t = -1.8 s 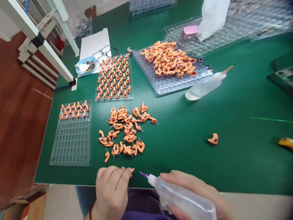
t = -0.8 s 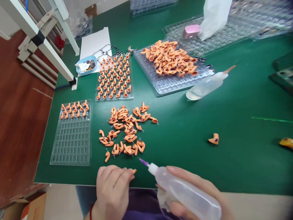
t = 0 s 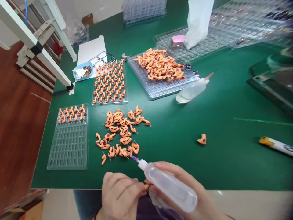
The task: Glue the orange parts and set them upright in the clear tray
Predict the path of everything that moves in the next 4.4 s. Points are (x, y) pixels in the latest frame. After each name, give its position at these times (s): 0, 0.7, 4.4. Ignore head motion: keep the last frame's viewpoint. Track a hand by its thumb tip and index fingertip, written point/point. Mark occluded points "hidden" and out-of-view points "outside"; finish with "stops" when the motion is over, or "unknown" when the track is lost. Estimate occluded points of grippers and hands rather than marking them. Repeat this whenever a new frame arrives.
orange plastic part: (146, 186) (147, 187) (56, 131)
left hand: (140, 186)/(145, 186) (140, 186)/(144, 187) (62, 128)/(60, 129)

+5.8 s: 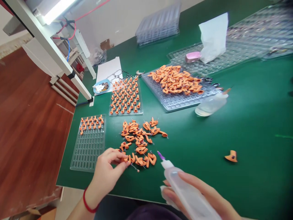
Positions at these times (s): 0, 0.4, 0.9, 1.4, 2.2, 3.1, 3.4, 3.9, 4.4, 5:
clear glue bottle with purple nozzle: hidden (175, 186) (181, 188) (185, 194) (186, 201) (198, 208) (197, 208) (204, 200) (199, 208) (189, 195)
small white wiping tissue: hidden (155, 185) (162, 188) (167, 195) hidden (178, 210) (177, 209) (185, 208) (181, 212) (172, 201)
orange plastic part: (126, 160) (139, 170) (146, 174) (153, 184) (158, 190) (147, 178) (147, 178) (145, 181) (145, 180) (153, 187)
left hand: (125, 161)/(128, 159) (143, 174)/(143, 172) (147, 177)/(149, 175) (156, 185)/(152, 184) (163, 196)/(161, 193) (142, 182)/(147, 179) (142, 181)/(147, 178) (143, 181)/(147, 181) (143, 180)/(147, 181) (151, 186)/(153, 188)

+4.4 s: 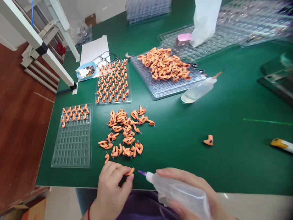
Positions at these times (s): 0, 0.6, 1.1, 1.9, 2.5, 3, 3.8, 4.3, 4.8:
clear glue bottle with purple nozzle: (180, 194) (173, 184) (173, 187) (176, 191) (177, 194) (179, 197) (179, 201) (195, 182) (189, 188)
small white wiping tissue: (164, 200) (157, 191) (160, 200) (163, 208) (164, 210) (165, 212) (165, 214) (171, 199) (161, 190)
orange plastic part: (130, 172) (138, 178) (149, 187) (153, 198) (155, 200) (156, 201) (155, 203) (149, 197) (140, 191)
left hand: (129, 172)/(133, 172) (136, 177)/(139, 179) (147, 189)/(148, 188) (146, 196)/(149, 195) (148, 198)/(151, 196) (148, 198)/(150, 196) (150, 200)/(152, 199) (140, 192)/(147, 192) (132, 187)/(139, 188)
right hand: (170, 196)/(159, 174) (157, 188)/(157, 166) (157, 185)/(156, 168) (160, 190)/(155, 170) (162, 193)/(158, 171) (163, 197)/(161, 173) (156, 199)/(160, 181) (172, 186)/(181, 164) (162, 180)/(181, 167)

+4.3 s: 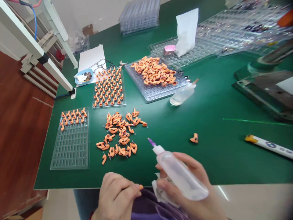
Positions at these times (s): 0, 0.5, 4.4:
clear glue bottle with purple nozzle: (181, 175) (177, 181) (171, 190)
small white wiping tissue: (161, 192) (154, 185) (152, 194)
orange plastic part: (140, 187) (132, 183) (68, 127)
left hand: (135, 188)/(141, 187) (127, 184)/(133, 184) (122, 171)/(124, 172)
right hand: (162, 179)/(170, 160) (155, 177)/(168, 162) (162, 195)/(155, 171)

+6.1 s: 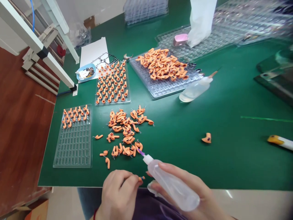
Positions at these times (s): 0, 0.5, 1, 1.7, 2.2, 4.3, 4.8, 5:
clear glue bottle with purple nozzle: (173, 184) (175, 189) (176, 190) (177, 194) (180, 200) hidden hidden hidden
small white wiping tissue: (154, 191) (157, 198) (157, 199) (159, 203) (162, 207) hidden hidden hidden
orange plastic part: (140, 180) (148, 186) (150, 188) (150, 191) (151, 195) (74, 128) (74, 125) (74, 125)
orange plastic part: (98, 137) (98, 137) (98, 137) (98, 137) (98, 137) (98, 137) (98, 139) (104, 143)
left hand: (135, 177)/(139, 178) (142, 185)/(146, 185) (143, 186)/(147, 187) (145, 188)/(148, 189) (145, 192)/(150, 193) (75, 129)/(76, 127) (98, 140)/(100, 140) (103, 145)/(106, 145)
right hand: (157, 183)/(157, 167) (155, 187)/(159, 170) (158, 189)/(161, 170) (156, 193)/(159, 174) (157, 196)/(156, 181) unknown

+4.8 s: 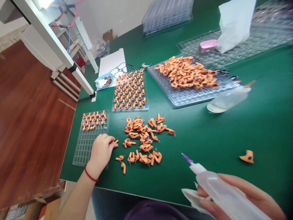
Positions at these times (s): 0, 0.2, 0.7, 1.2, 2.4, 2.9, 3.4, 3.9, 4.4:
clear glue bottle with purple nozzle: hidden hidden (201, 199) (202, 203) (211, 216) (213, 204) (200, 204) (203, 206) (206, 212)
small white wiping tissue: hidden hidden hidden hidden (186, 209) (186, 203) (179, 210) (181, 213) (183, 219)
orange plastic part: (115, 142) (121, 146) (170, 195) (169, 196) (153, 178) (158, 184) (168, 196) (172, 199) (172, 203)
left hand: (115, 143)/(116, 143) (120, 148)/(123, 148) (175, 204)/(169, 197) (164, 194)/(169, 197) (145, 180)/(152, 180) (151, 183)/(156, 185) (165, 194)/(169, 196) (165, 198)/(169, 199) (167, 201)/(171, 202)

